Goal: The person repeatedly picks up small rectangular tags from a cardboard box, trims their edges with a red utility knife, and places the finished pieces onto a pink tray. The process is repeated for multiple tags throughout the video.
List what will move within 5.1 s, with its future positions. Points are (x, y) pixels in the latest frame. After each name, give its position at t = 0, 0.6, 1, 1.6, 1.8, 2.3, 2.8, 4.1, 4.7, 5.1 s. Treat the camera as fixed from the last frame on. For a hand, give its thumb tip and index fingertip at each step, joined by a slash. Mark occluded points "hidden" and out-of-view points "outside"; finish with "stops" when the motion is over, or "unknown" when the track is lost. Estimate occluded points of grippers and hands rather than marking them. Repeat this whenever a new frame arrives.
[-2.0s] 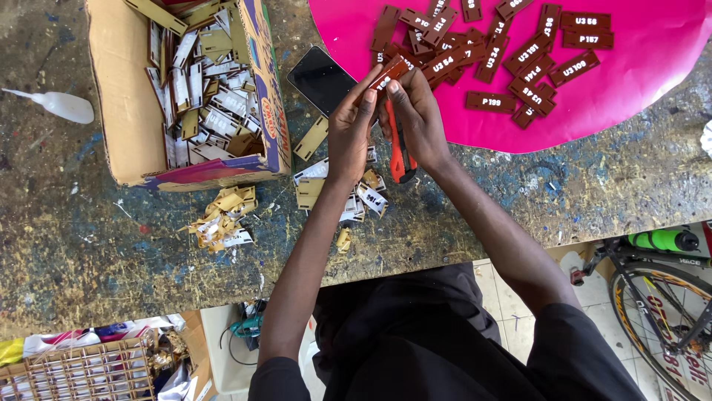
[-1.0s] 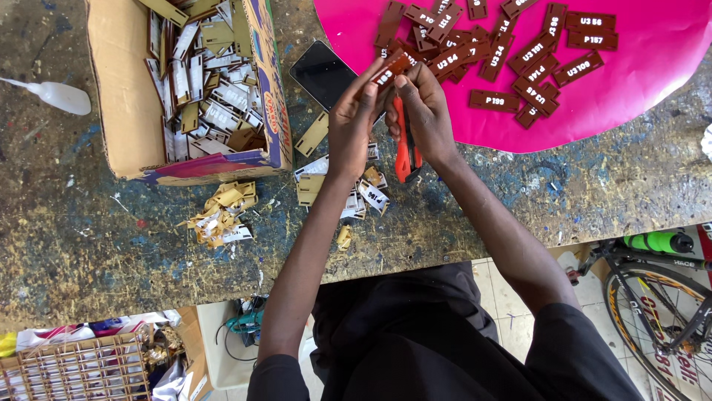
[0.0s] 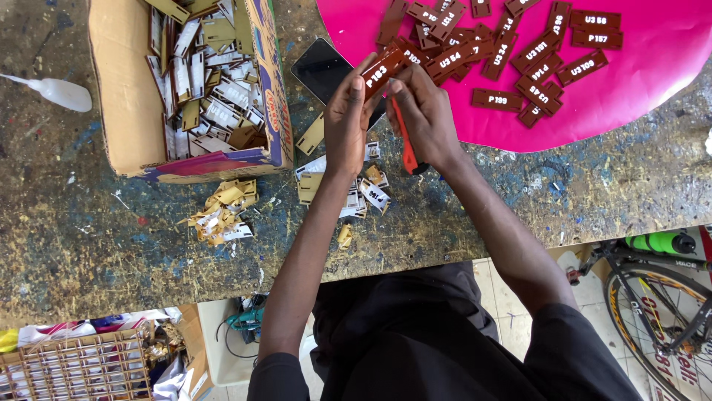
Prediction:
red utility knife: (405, 136) (408, 139) (409, 139) (407, 139) (408, 135) (405, 138) (405, 138) (415, 106) (382, 121) (400, 133)
brown tag marked P 183: (382, 71) (390, 75) (391, 75) (389, 76) (388, 75) (387, 77) (389, 77) (367, 66) (344, 61) (378, 70)
left hand: (360, 84)/(371, 57) (366, 86)/(381, 65) (367, 87)/(383, 65) (369, 89)/(382, 66) (365, 86)/(380, 63) (366, 87)/(380, 64) (369, 88)/(383, 64) (343, 82)/(358, 52) (323, 76)/(333, 47) (355, 83)/(369, 54)
right hand: (392, 82)/(393, 100) (391, 84)/(402, 95) (391, 84)/(401, 96) (390, 85)/(403, 96) (390, 87)/(398, 96) (390, 85)/(401, 96) (388, 86)/(401, 96) (393, 82)/(403, 87) (367, 123)/(369, 106) (387, 88)/(390, 99)

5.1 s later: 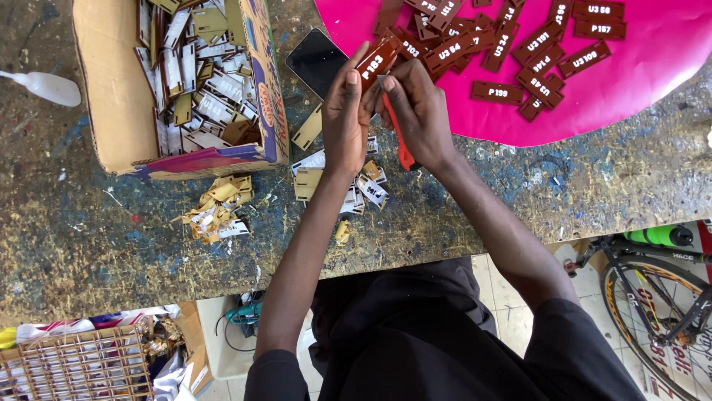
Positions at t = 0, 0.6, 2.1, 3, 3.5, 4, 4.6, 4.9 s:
red utility knife: (398, 128) (403, 129) (406, 126) (401, 133) (402, 135) (399, 133) (408, 120) (412, 114)
brown tag marked P 183: (376, 62) (386, 65) (337, 47) (386, 64) (390, 65) (382, 65) (353, 54) (351, 53)
left hand: (352, 76)/(367, 46) (365, 78)/(378, 51) (315, 72)/(323, 35) (362, 80)/(376, 46) (364, 80)/(380, 51) (357, 78)/(373, 48) (328, 71)/(341, 35) (326, 71)/(340, 34)
right hand: (385, 81)/(388, 92) (388, 75)/(402, 85) (380, 82)/(391, 88) (381, 82)/(395, 87) (380, 83)/(395, 88) (377, 86)/(391, 90) (378, 83)/(394, 84) (389, 74)/(399, 79)

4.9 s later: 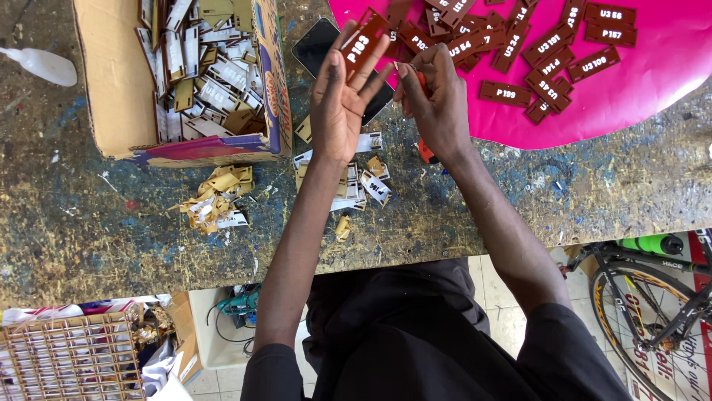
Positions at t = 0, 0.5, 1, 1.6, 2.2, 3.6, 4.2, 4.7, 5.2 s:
red utility knife: (421, 111) (419, 107) (418, 107) (423, 126) (410, 101) (421, 84) (422, 84) (428, 102) (426, 100)
brown tag marked P 183: (362, 45) (375, 51) (374, 52) (396, 62) (378, 82) (370, 74) stops
left hand: (335, 62)/(350, 24) (348, 65)/(368, 32) (349, 66)/(369, 34) (370, 68)/(379, 51) (375, 77)/(377, 44) (378, 73)/(384, 63) stops
right hand: (399, 69)/(409, 74) (397, 71)/(403, 72) (399, 71)/(400, 77) (428, 51)/(416, 73) (381, 102)/(389, 80) (398, 69)/(395, 88) stops

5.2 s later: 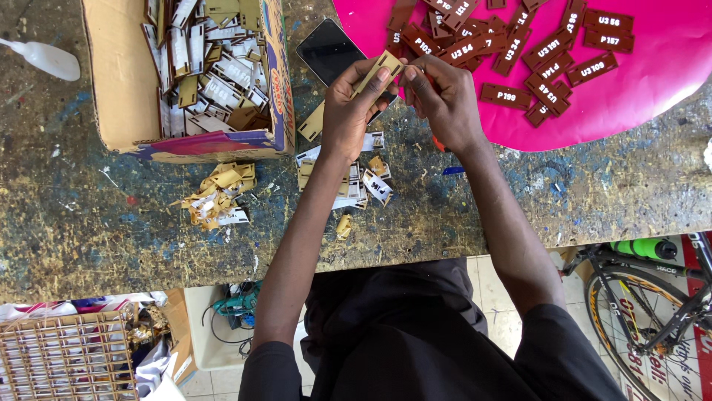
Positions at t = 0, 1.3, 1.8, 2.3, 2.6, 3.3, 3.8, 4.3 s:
red utility knife: (431, 100) (439, 83) (439, 82) (419, 104) (423, 108) (400, 142) stops
brown tag marked P 183: (377, 76) (390, 83) (388, 78) (388, 81) (393, 81) (363, 68) (346, 63) (357, 55)
strip of tan backing paper: hidden hidden hidden hidden hidden (371, 111) (375, 146) (384, 154)
left hand: (384, 75)/(390, 65) (403, 87)/(406, 61) (397, 85)/(400, 59) (395, 83)/(402, 56) (389, 88)/(405, 88) (351, 66)/(369, 56) (351, 63)/(344, 35) (350, 67)/(344, 32)
right hand: (407, 68)/(403, 93) (412, 66)/(420, 88) (403, 73)/(415, 75) (398, 86)/(403, 96) (402, 92)/(405, 97) (389, 123)/(393, 143) (374, 138)/(395, 150) (384, 137)/(392, 142)

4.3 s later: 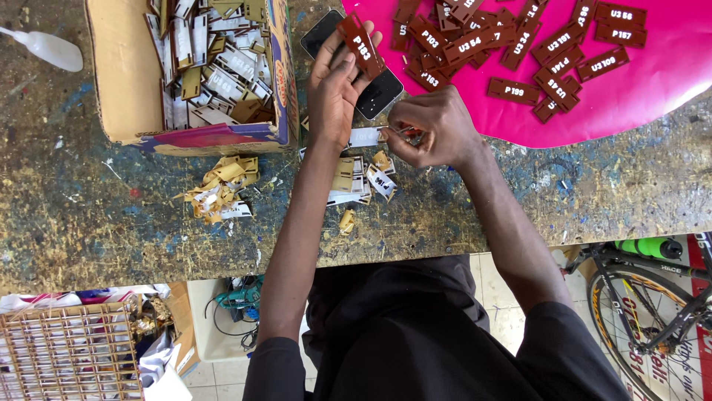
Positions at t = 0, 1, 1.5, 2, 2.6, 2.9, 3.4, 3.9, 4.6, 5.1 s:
red utility knife: (408, 134) (406, 118) (421, 112) (416, 106) (415, 102) (414, 103) (413, 164) (380, 208) (402, 237) (442, 226)
brown tag marked P 183: (362, 46) (402, 27) stops
strip of tan backing paper: (388, 147) (406, 164) (406, 164) (406, 164) (406, 164) (406, 164) (385, 185) (362, 207) hidden hidden
curled tan paper scrap: (382, 160) (382, 160) (382, 160) (382, 160) (382, 160) (382, 160) (390, 164) (359, 201) hidden hidden
left hand: (354, 57)/(348, 22) (280, 27)/outside (212, 58)/(194, 24) unknown
right hand: (388, 129)/(395, 135) (383, 107)/(395, 118) (392, 99)/(401, 108) (385, 96)/(398, 104) (386, 93)/(399, 100) (385, 95)/(402, 101) (395, 170)/(399, 142) (362, 220)/(356, 187) (366, 226)/(358, 212) (408, 196)/(404, 185)

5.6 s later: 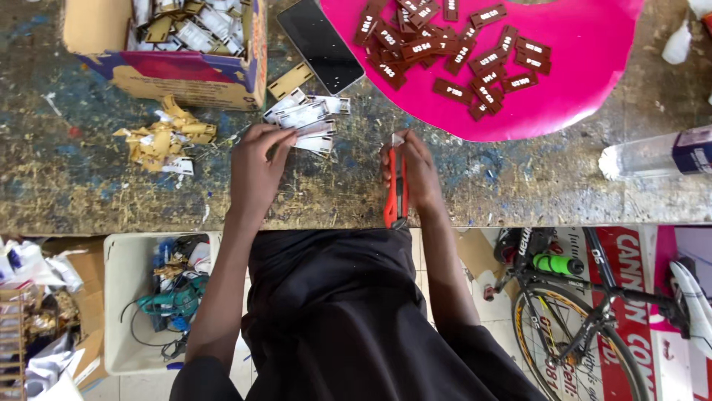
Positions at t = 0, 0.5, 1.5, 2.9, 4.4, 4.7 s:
red utility knife: (396, 184) (378, 75) (380, 49) (384, 33) (381, 37) (375, 47)
tag with white backing film: (287, 135) (328, 39) outside (332, 5) (335, 12) (347, 16)
left hand: (289, 138)/(293, 130) (315, 51)/(316, 56) (344, 18)/(340, 8) (348, 21)/(348, 6) (333, 10)/(326, 7) (344, 12)/outside
right hand: (395, 145)/(390, 139) (382, 19)/(373, 28) (381, 1)/(371, 16) (365, 17)/(368, 42) (342, 43)/(366, 28) (359, 39)/(361, 41)

